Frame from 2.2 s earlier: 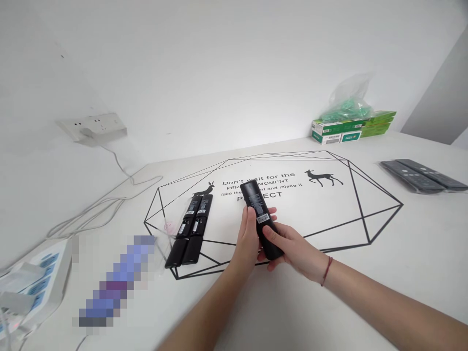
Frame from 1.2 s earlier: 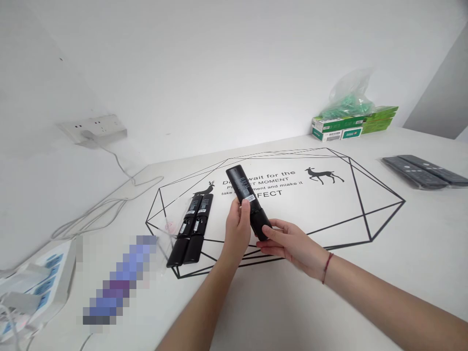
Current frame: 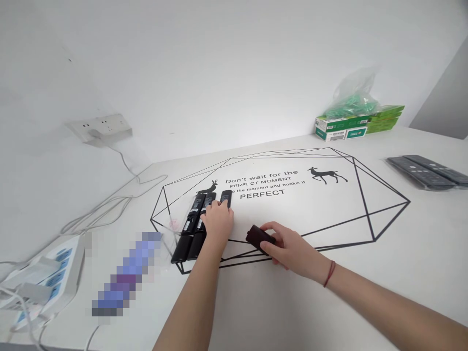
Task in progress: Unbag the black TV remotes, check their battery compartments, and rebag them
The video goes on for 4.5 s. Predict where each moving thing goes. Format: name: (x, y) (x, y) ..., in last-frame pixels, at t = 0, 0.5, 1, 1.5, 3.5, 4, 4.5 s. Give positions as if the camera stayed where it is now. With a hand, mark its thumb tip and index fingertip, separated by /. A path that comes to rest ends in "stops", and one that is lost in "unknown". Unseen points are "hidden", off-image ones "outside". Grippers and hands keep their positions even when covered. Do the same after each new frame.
black TV remote: (226, 202) (221, 200) (220, 201) (217, 212) stops
black TV remote: (416, 173) (416, 173) (416, 173) (416, 173) (416, 173) (372, 177) (338, 180)
black battery cover: (260, 239) (266, 240) (259, 251) (221, 253) (210, 245) stops
clear plastic sleeve: (416, 173) (416, 173) (416, 173) (416, 173) (416, 173) (372, 177) (338, 180)
left hand: (228, 209)/(227, 204) (223, 209)/(222, 205) (223, 199)/(216, 196) (201, 198)/(207, 197) (255, 215)/(257, 211) (264, 217)/(267, 213) (277, 211)/(280, 207)
right hand: (262, 245)/(258, 237) (266, 245)/(267, 243) (274, 263)/(260, 259) (224, 288)/(219, 255) unknown

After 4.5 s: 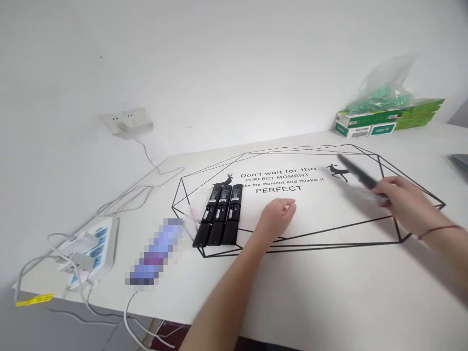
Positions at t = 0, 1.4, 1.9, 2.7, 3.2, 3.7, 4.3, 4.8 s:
black TV remote: (362, 176) (284, 197) (286, 197) (266, 205) (269, 224) (266, 230) (284, 221) (286, 221)
black battery cover: hidden hidden hidden (280, 230) (286, 248) (289, 247) hidden hidden
clear plastic sleeve: (362, 176) (282, 193) (284, 191) (260, 185) (241, 176) (161, 178) (196, 202) hidden
left hand: (295, 205)/(298, 201) (276, 187)/(283, 180) (282, 187)/(284, 184) (252, 179)/(264, 168) (225, 172)/(237, 158) (178, 171)/(162, 162) (207, 192)/(194, 188) unknown
right hand: (359, 188)/(365, 189) (286, 219)/(287, 225) (290, 220)/(285, 211) (283, 235)/(276, 231) (277, 264)/(272, 253) (281, 263)/(268, 230) (295, 226)/(274, 231) (298, 225)/(272, 230)

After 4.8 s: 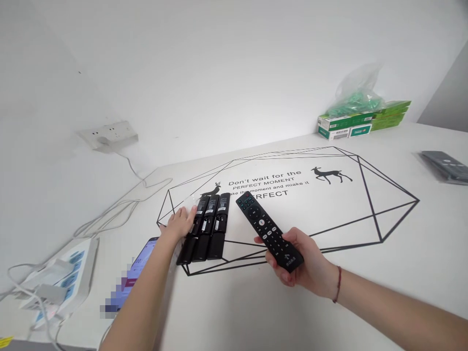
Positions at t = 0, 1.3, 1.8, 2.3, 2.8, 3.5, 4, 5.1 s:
black TV remote: (269, 231) (270, 214) (256, 207) (244, 212) (245, 210) (234, 205) stops
black battery cover: hidden (281, 244) (269, 234) (271, 233) (271, 233) (272, 241) (251, 253) hidden
right hand: (281, 235)/(256, 242) (274, 224)/(269, 234) (267, 227)/(264, 240) (271, 224)/(271, 238) (272, 225)/(272, 238) (270, 248)/(265, 241) (256, 264)/(254, 256) (277, 228)/(270, 218)

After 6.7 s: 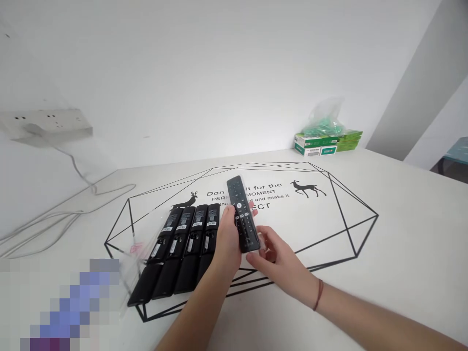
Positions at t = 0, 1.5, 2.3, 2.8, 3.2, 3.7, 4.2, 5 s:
black TV remote: (242, 214) (261, 261) (265, 276) (267, 274) (268, 273) (268, 273) (272, 262) (251, 244)
clear plastic sleeve: (242, 214) (240, 214) (131, 232) (147, 236) (148, 236) (146, 240) (146, 246) (146, 246)
left hand: (234, 206)/(249, 204) (227, 200)/(227, 192) (132, 222)/(124, 220) (161, 231)/(156, 228) (163, 229)/(156, 227) (152, 219)/(142, 216) (249, 216)/(262, 221) (232, 213)/(253, 213)
right hand: (251, 257)/(251, 234) (253, 252)/(253, 258) (250, 255)/(257, 269) (251, 258)/(256, 268) (251, 256)/(256, 266) (253, 255)/(256, 264) (265, 231)/(255, 248) (256, 243)/(243, 257)

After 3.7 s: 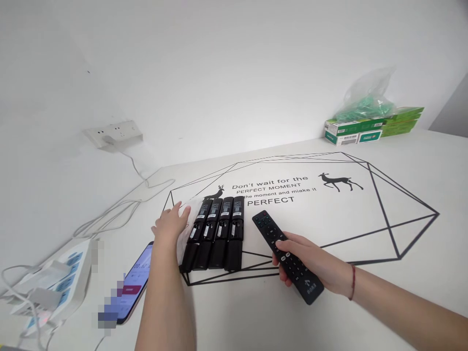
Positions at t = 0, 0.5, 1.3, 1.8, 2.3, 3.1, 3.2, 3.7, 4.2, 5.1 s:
black TV remote: (287, 256) (292, 249) (272, 230) (282, 218) (279, 217) (261, 212) (261, 218) (260, 223) (255, 213) (251, 218)
black battery cover: hidden hidden (282, 257) (290, 245) (292, 246) (293, 248) (291, 248) (287, 251) (286, 253) (264, 267)
left hand: (188, 206)/(180, 203) (270, 206)/(284, 211) (253, 203)/(274, 203) (275, 208)/(289, 221) (275, 208)/(287, 213) (260, 202)/(260, 206) (260, 205)/(259, 206) (258, 212)/(254, 207) (259, 219)/(258, 215) (238, 203)/(239, 203)
right hand: (274, 241)/(278, 249) (287, 220)/(276, 236) (277, 230)/(265, 243) (279, 226)/(274, 235) (279, 227)/(275, 230) (277, 229)/(275, 236) (277, 230)/(274, 234) (274, 241)/(270, 238) (275, 244)/(270, 243) (274, 277)/(256, 258)

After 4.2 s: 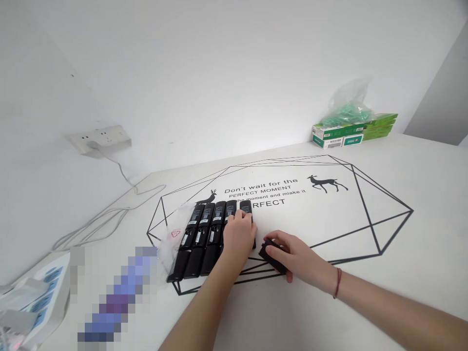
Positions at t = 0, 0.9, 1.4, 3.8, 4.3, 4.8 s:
black battery cover: (274, 255) (254, 270) (254, 270) (240, 258) stops
left hand: (251, 223)/(250, 219) (230, 208)/(231, 208) (236, 210)/(238, 211) unknown
right hand: (266, 247)/(262, 246) (265, 280)/(248, 262) (266, 282)/(256, 271) unknown

